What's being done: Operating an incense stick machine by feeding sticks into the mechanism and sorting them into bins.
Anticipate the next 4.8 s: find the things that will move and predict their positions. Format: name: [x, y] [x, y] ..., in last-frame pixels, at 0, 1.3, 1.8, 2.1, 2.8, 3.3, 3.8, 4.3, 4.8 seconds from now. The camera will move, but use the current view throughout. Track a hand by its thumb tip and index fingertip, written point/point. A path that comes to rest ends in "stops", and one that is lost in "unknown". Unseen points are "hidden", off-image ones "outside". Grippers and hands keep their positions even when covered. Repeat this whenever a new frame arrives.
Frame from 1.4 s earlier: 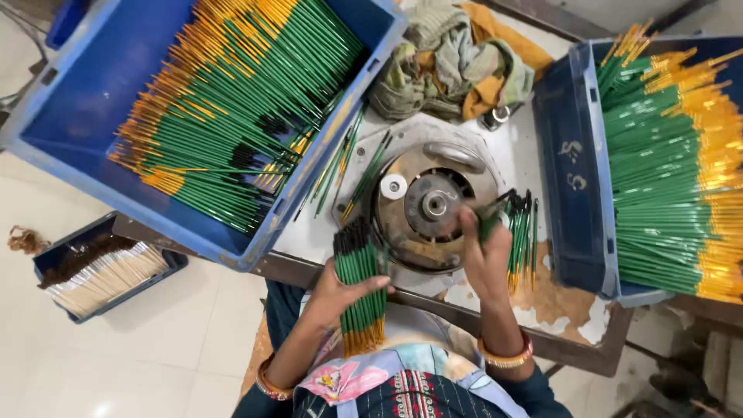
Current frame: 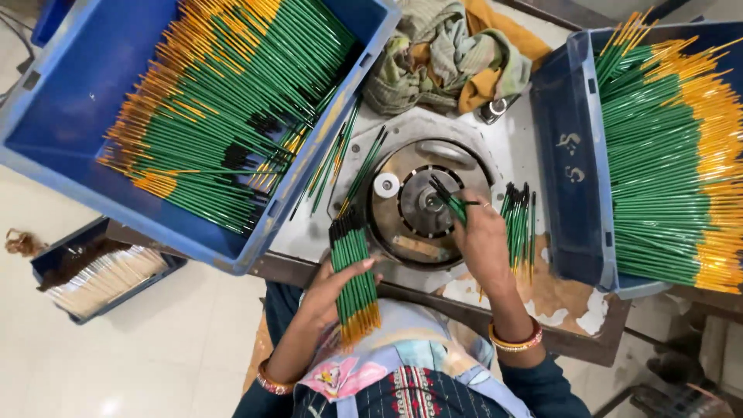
large bundle of green sticks: [354, 282] [354, 273] [356, 283] [363, 278] [360, 287] [372, 265] [348, 286] [354, 262] [359, 281]
small bunch of green sticks: [454, 203] [462, 246] [451, 213] [494, 217] [451, 213] [414, 268] [449, 211] [505, 228] [470, 218]
left hand: [365, 265]/[366, 258] [379, 269]/[373, 253] [377, 271]/[373, 258] [389, 277]/[383, 265] [374, 269]/[371, 253] [391, 282]/[387, 254] [366, 274]/[360, 260] [377, 254]/[375, 250] [382, 280]/[380, 259]
right hand: [455, 218]/[459, 197] [457, 254]/[445, 238] [451, 221]/[453, 206] [470, 210]/[469, 203] [462, 227]/[463, 199] [421, 276]/[428, 261] [454, 222]/[460, 190] [469, 229]/[469, 221] [447, 216]/[450, 199]

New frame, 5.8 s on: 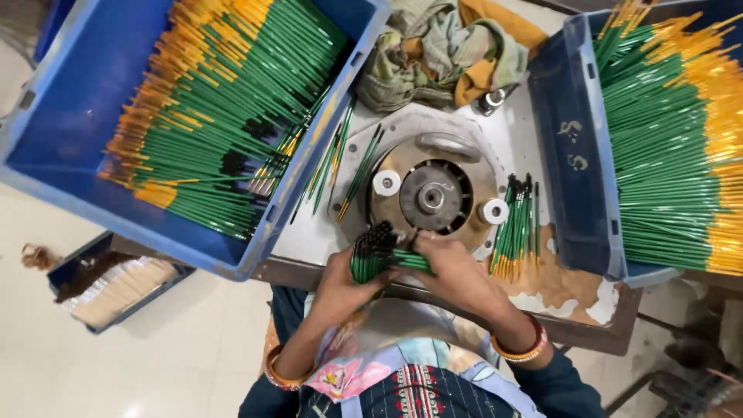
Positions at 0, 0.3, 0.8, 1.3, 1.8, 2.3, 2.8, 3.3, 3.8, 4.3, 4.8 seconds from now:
large bundle of green sticks: [371, 255] [361, 280] [370, 259] [358, 282] [354, 257] [356, 279] [361, 270] [355, 278] [354, 282] [359, 267] [349, 269]
small bunch of green sticks: [410, 259] [450, 209] [411, 259] [439, 203] [504, 222] [466, 209] [513, 221] [448, 199] [450, 212] [448, 243] [445, 210]
left hand: [394, 274]/[389, 251] [376, 260]/[377, 252] [389, 278]/[386, 261] [370, 268]/[372, 256] [378, 249]/[377, 241] [376, 268]/[369, 254] [382, 256]/[378, 250] [374, 273]/[371, 255] [373, 263]/[374, 255] [384, 277]/[376, 262] [368, 258]/[363, 242]
right hand: [413, 271]/[417, 254] [458, 216]/[459, 193] [413, 258]/[419, 233] [447, 217]/[453, 186] [459, 235]/[455, 224] [449, 215]/[453, 193] [484, 216]/[502, 210] [437, 208]/[443, 194] [467, 219]/[468, 196] [434, 227]/[439, 217] [452, 219]/[457, 195]

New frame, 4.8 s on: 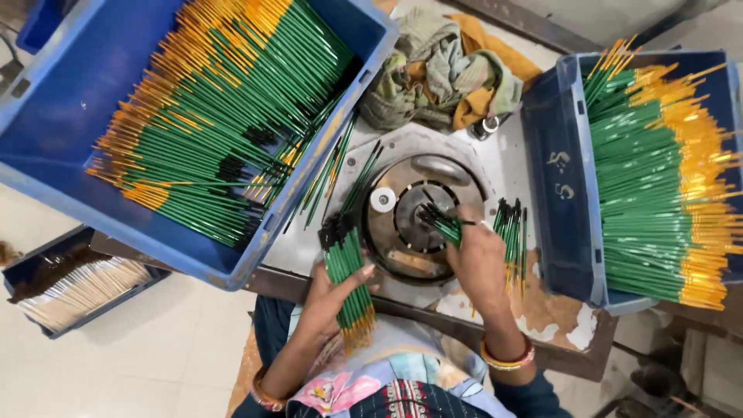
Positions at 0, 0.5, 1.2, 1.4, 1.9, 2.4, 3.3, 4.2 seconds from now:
large bundle of green sticks: [347, 279] [370, 266] [356, 283] [354, 282] [355, 285] [375, 297] [327, 279] [326, 271]
small bunch of green sticks: [445, 225] [418, 276] [467, 225] [438, 222] [438, 222] [457, 247] [441, 284] hidden
left hand: [367, 269]/[362, 253] [394, 286]/[387, 269] [373, 272]/[371, 258] [370, 272]/[368, 258] [372, 278]/[369, 262] [398, 295]/[393, 278] [337, 264]/[333, 251] [337, 251]/[332, 244]
right hand: [450, 234]/[457, 211] [424, 277]/[424, 257] [450, 223]/[466, 210] [438, 232]/[450, 208] [438, 234]/[445, 216] [432, 255]/[436, 259] [427, 285]/[418, 285] [590, 221]/[596, 185]

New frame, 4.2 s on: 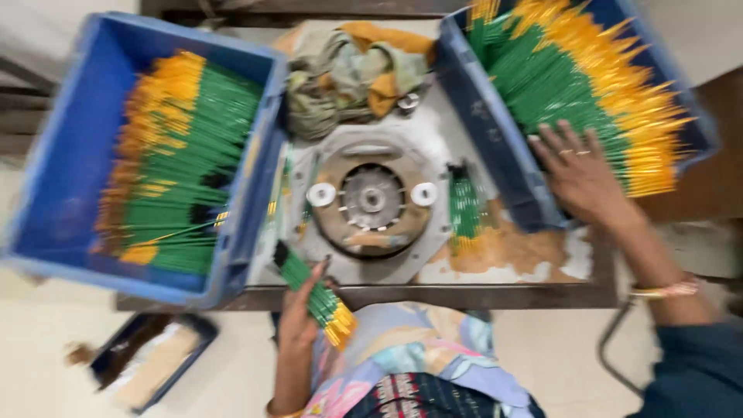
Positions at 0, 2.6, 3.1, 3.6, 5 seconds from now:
thick bundle of green sticks: hidden [163, 199] [163, 214] [166, 192] [353, 311]
left hand: [317, 273]/[314, 268] [203, 197]/[201, 176] [198, 216]/[201, 191] [188, 198]/[160, 163] [349, 280]/[351, 253]

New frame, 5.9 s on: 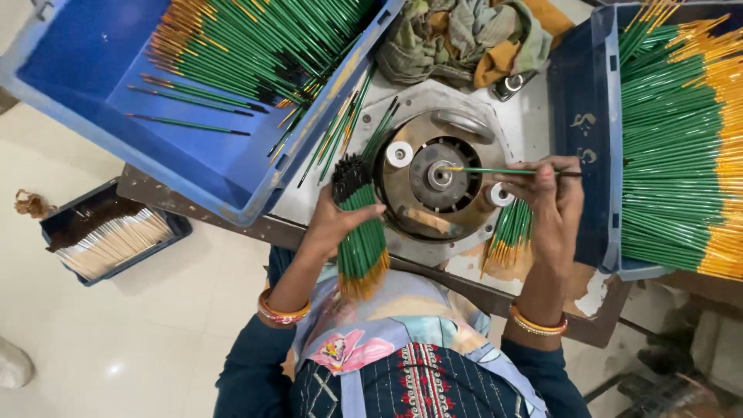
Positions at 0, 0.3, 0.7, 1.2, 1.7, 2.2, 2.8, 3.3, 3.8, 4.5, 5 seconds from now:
thick bundle of green sticks: [360, 229] [359, 255] [364, 251] [354, 252] [353, 256] [355, 260] [349, 255] [364, 252] [352, 262] [365, 253] [371, 241]
small bunch of green sticks: [511, 172] [479, 184] [496, 175] [541, 211] [524, 197] [462, 186] [554, 225] [511, 188] [459, 185] [503, 203] [472, 226]
left hand: [384, 218]/[375, 195] [375, 227]/[373, 218] [384, 232]/[374, 200] [373, 229]/[365, 205] [374, 239]/[367, 220] [377, 241]/[368, 214] [362, 219]/[362, 208] [385, 232]/[375, 200] [374, 238]/[368, 215] [391, 234]/[373, 200] [388, 235]/[373, 198]
right hand: [540, 177]/[529, 176] [483, 186]/[482, 184] [475, 187]/[465, 183] [563, 213]/[548, 208] [513, 187]/[498, 186] [454, 186]/[451, 180] [541, 215]/[527, 204] [473, 192]/[470, 194] [466, 203]/[469, 183] [480, 213]/[480, 200] [456, 209]/[456, 195]

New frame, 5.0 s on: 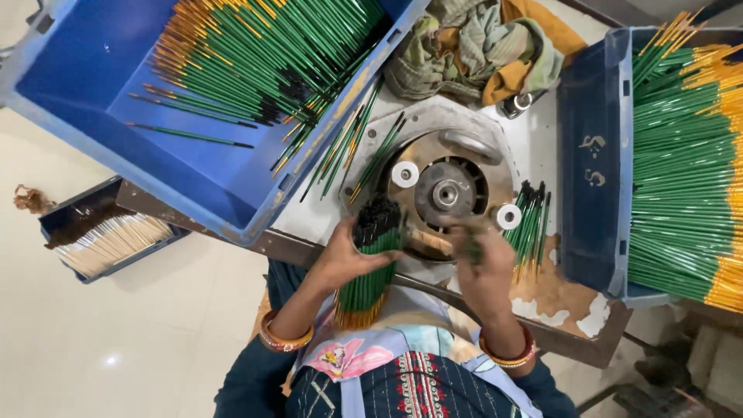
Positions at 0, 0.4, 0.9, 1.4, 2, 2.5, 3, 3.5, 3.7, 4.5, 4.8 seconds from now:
thick bundle of green sticks: [370, 258] [359, 274] [385, 250] [355, 276] [361, 276] [377, 247] [362, 261] [368, 257] [361, 265] [356, 262] [361, 267]
small bunch of green sticks: [471, 247] [457, 204] [414, 261] [455, 207] [455, 208] [415, 253] [463, 198] [526, 228] [467, 199] [461, 199] [490, 225]
left hand: [387, 253]/[373, 215] [383, 254]/[378, 229] [395, 271]/[392, 230] [371, 257]/[364, 237] [387, 253]/[381, 237] [391, 263]/[390, 220] [385, 249]/[379, 225] [397, 253]/[391, 221] [389, 257]/[383, 230] [377, 249]/[374, 228] [388, 264]/[382, 227]
right hand: [455, 230]/[456, 216] [467, 223]/[475, 197] [432, 268]/[430, 244] [456, 215]/[460, 199] [462, 231]/[468, 204] [425, 253]/[424, 232] [456, 202]/[456, 188] [495, 207]/[493, 210] [461, 203]/[472, 198] [462, 216]/[469, 198] [454, 215]/[453, 208]

